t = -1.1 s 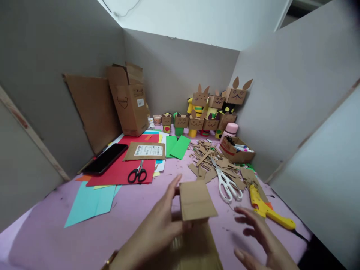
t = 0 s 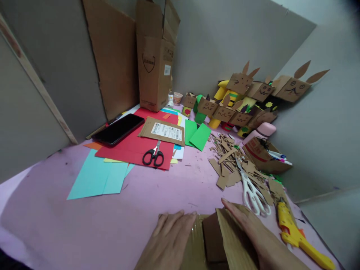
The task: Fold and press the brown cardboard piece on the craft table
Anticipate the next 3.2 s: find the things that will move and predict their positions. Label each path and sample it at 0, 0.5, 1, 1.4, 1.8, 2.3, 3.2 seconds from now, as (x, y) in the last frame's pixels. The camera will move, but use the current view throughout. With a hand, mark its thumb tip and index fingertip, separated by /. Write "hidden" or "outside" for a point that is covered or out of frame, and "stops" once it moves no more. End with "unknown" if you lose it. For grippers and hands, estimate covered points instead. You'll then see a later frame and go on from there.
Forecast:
small cardboard box: (226, 240) (224, 241) (222, 241) (222, 242) (223, 242) (223, 241) (222, 229)
flat brown cardboard sheet: (193, 248) (194, 249) (193, 249) (192, 249) (193, 250) (193, 254) (196, 260)
left hand: (184, 253)/(194, 217) (182, 256)/(194, 221) (179, 256)/(193, 221) (179, 251)/(197, 221) (179, 250)/(195, 220) outside/(196, 222) outside/(183, 217)
right hand: (234, 258)/(221, 198) (235, 255)/(223, 198) (231, 254)/(218, 200) (229, 257)/(216, 202) (225, 261)/(214, 204) (232, 257)/(213, 204) outside/(264, 262)

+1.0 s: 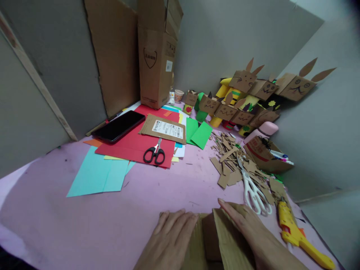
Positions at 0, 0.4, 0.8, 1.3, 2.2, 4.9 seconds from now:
small cardboard box: (224, 240) (223, 240) (225, 241) (224, 239) (223, 228) (244, 252)
flat brown cardboard sheet: (194, 248) (194, 248) (194, 249) (193, 252) (191, 251) outside
left hand: (179, 254)/(194, 220) (180, 249)/(198, 219) (180, 248)/(197, 219) outside/(197, 221) outside/(184, 215) (265, 252)/(245, 212)
right hand: (233, 253)/(220, 199) (230, 255)/(218, 201) (226, 260)/(217, 203) (233, 256)/(215, 203) outside/(266, 262) outside

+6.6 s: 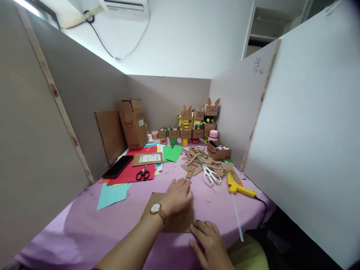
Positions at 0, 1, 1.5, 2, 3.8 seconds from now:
right hand: (194, 241)/(188, 227) (192, 241)/(187, 224) (192, 240)/(188, 226) (191, 240)/(188, 226) (157, 191)/(162, 186)

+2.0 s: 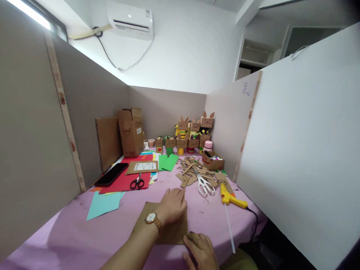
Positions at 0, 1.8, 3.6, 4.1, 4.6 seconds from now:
right hand: (185, 254)/(182, 238) (153, 200)/(157, 196) (153, 201)/(157, 196) unknown

